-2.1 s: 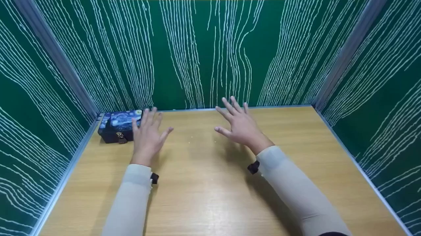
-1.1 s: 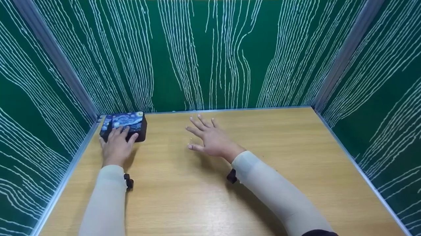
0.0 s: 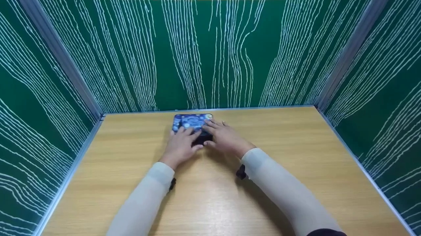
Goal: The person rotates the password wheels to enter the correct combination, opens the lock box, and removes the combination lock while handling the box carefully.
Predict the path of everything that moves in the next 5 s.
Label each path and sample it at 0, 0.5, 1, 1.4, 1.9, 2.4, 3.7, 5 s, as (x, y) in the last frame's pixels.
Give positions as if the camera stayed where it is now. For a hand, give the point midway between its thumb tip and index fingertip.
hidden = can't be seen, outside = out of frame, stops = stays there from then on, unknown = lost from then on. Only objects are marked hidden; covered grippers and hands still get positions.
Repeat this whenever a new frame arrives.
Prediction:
Starry Night tin box: (193, 128) (207, 132) (213, 133) (215, 134) stops
small combination padlock: hidden (207, 149) (214, 150) (215, 151) (215, 152) stops
left hand: (211, 136) (215, 138) (215, 138) (216, 139) (217, 140) (220, 142) (224, 159) (223, 154)
right hand: (211, 133) (224, 135) (232, 136) (234, 138) (234, 140) (234, 140) (230, 161) (231, 156)

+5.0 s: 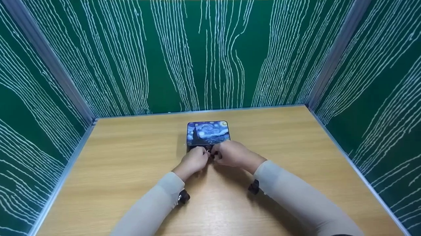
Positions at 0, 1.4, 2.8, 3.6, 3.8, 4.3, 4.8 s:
left hand: (216, 155) (216, 147) stops
right hand: (224, 157) (221, 150) stops

